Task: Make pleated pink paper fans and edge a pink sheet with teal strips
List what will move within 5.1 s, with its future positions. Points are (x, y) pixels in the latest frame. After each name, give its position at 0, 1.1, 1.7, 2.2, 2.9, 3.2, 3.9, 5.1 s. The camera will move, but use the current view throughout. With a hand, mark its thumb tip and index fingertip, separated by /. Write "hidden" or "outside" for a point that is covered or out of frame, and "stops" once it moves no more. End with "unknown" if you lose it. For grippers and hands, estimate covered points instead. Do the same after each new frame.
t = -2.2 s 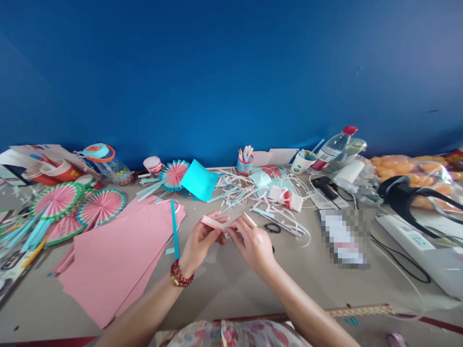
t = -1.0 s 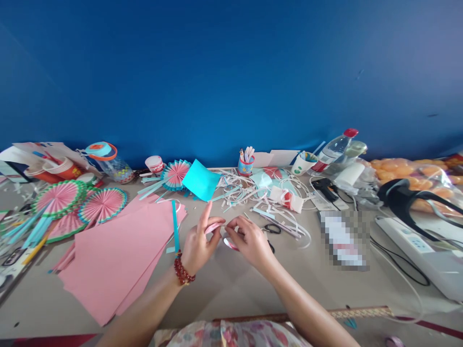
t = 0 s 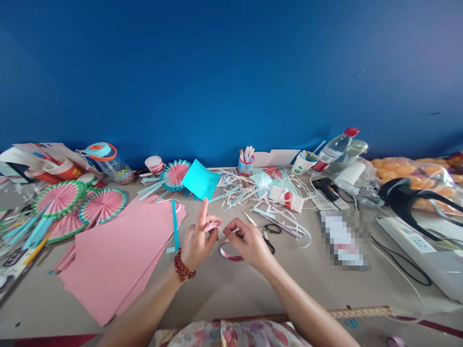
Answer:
roll of white double-sided tape: (232, 251) (230, 263) (231, 265) (237, 260) (242, 272) (243, 274) (245, 271) (242, 267)
left hand: (214, 227)/(206, 201) (205, 225)/(213, 203) (213, 225)/(218, 224) (218, 229)/(223, 229) (217, 230)/(219, 229) (219, 230)/(221, 229) (219, 229)/(223, 229) (217, 233)/(222, 230)
right hand: (226, 231)/(228, 238) (227, 248)/(228, 253) (227, 247)/(230, 252) (228, 238)/(229, 242) (232, 234)/(234, 243) stops

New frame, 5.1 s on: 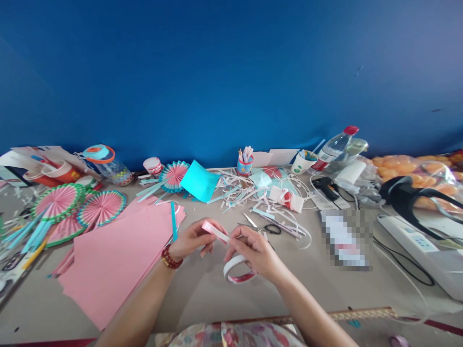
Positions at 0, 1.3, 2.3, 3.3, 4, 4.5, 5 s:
folded pink paper strip: (214, 230) (207, 227) (217, 224) (217, 220) (210, 205) (218, 210) (221, 210)
roll of white double-sided tape: (240, 269) (233, 239) (233, 257) (232, 263) (231, 260) (227, 247) (226, 245)
left hand: (216, 235)/(221, 232) (207, 225)/(214, 225) (218, 225)/(228, 217) (215, 221)/(223, 220) (210, 203)/(219, 209) (211, 211)/(225, 203) (215, 212)/(226, 202)
right hand: (229, 237)/(233, 244) (233, 243)/(226, 234) (235, 234)/(232, 225) (225, 225)/(227, 224) (233, 228)/(234, 232) (225, 221)/(226, 223) (226, 214)/(225, 220)

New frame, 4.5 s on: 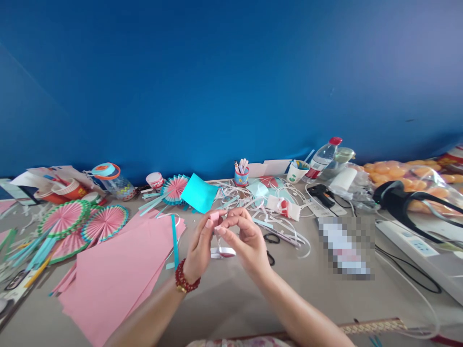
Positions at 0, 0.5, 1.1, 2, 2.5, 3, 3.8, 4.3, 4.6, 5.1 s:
folded pink paper strip: (215, 219) (217, 219) (215, 217) (221, 235) (224, 236) (233, 245) (228, 244) (227, 243) (228, 244) (226, 240)
roll of white double-sided tape: (223, 253) (222, 251) (221, 252) (225, 264) (222, 263) (229, 269) (227, 268) (226, 268) (226, 267) (225, 264)
short white tape strip: hidden hidden hidden (240, 235) (240, 232) (255, 226) (274, 219) (260, 215) (244, 197) hidden
left hand: (209, 220)/(222, 212) (212, 220)/(222, 212) (211, 221)/(221, 211) (233, 242)/(233, 240) (237, 240)/(228, 247) (241, 255)/(226, 257) (239, 250)/(225, 256) (240, 251)/(227, 256) (240, 250)/(225, 255) (237, 245)/(228, 252)
right hand: (220, 228)/(222, 230) (221, 222)/(221, 228) (220, 220)/(220, 226) (239, 227)/(239, 230) (249, 221)/(238, 222) (246, 250)/(246, 257) (266, 220)/(270, 222) (258, 218)/(261, 218) (249, 203)/(247, 204) (250, 200)/(250, 199)

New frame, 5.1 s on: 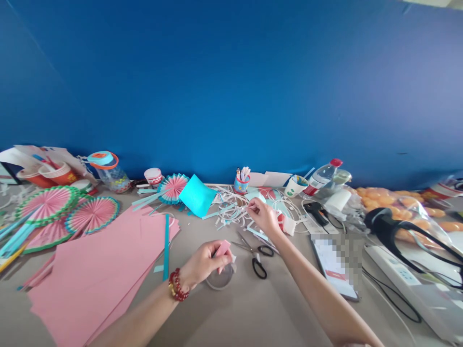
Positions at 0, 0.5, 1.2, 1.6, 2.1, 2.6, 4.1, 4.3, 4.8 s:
left hand: (234, 256)/(223, 262) (233, 257)/(232, 260) (236, 263)/(230, 269) (232, 263)/(228, 266) (231, 263)/(228, 266) (232, 261)/(229, 264) (230, 250)/(228, 251) (230, 248)/(226, 252) (231, 252)/(228, 256)
right hand: (249, 209)/(249, 208) (235, 251)/(251, 253) (229, 256)/(245, 258) (246, 249)/(242, 243) (241, 256)/(242, 250) (244, 247)/(243, 246) (239, 245)/(239, 241) (234, 259)/(234, 256) (237, 257)/(237, 260)

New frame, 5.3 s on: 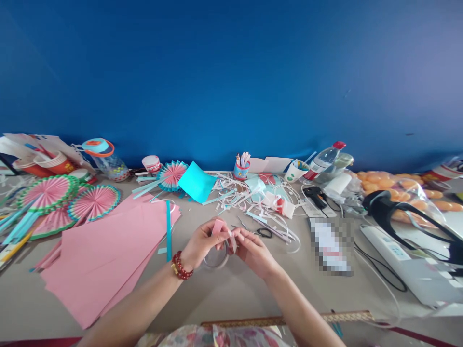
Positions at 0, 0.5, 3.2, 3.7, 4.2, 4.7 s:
roll of white double-sided tape: (216, 254) (218, 258) (216, 248) (214, 245) stops
left hand: (229, 233)/(227, 238) (229, 236)/(227, 238) (215, 221)/(222, 222) (210, 220)/(219, 218) (211, 226)/(222, 226) (207, 223)/(217, 224)
right hand: (238, 235)/(232, 241) (232, 250)/(233, 250) (223, 234)/(218, 238) (220, 237)/(213, 231) (221, 250)/(219, 233) (220, 248)/(219, 235)

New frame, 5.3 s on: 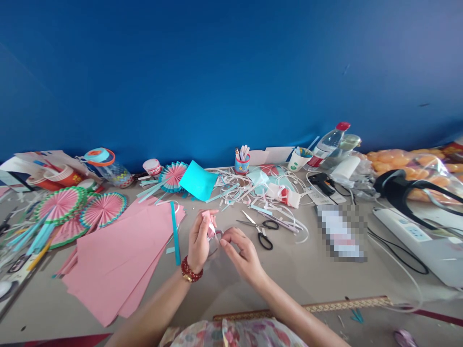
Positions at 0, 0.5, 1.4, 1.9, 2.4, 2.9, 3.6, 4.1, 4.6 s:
folded pink paper strip: (208, 221) (207, 218) (209, 219) (210, 220) (209, 221) (211, 222) (212, 218) (212, 202) (219, 204)
roll of white double-sided tape: (214, 244) (220, 251) (233, 255) (232, 253) (231, 252) (230, 250) (235, 273) (226, 238) (223, 230)
left hand: (207, 216)/(216, 214) (205, 212)/(215, 210) (210, 211)/(217, 211) (207, 211)/(216, 217) (208, 212)/(215, 225) (212, 214)/(217, 216) (212, 210)/(217, 210) (208, 199)/(220, 188) (218, 200)/(229, 196)
right hand: (223, 240)/(223, 249) (224, 243)/(223, 244) (230, 239)/(229, 245) (222, 242)/(218, 241) (221, 244)/(214, 240) (229, 242)/(228, 246) (225, 248)/(224, 234) (222, 241)/(222, 227) (229, 216)/(226, 217)

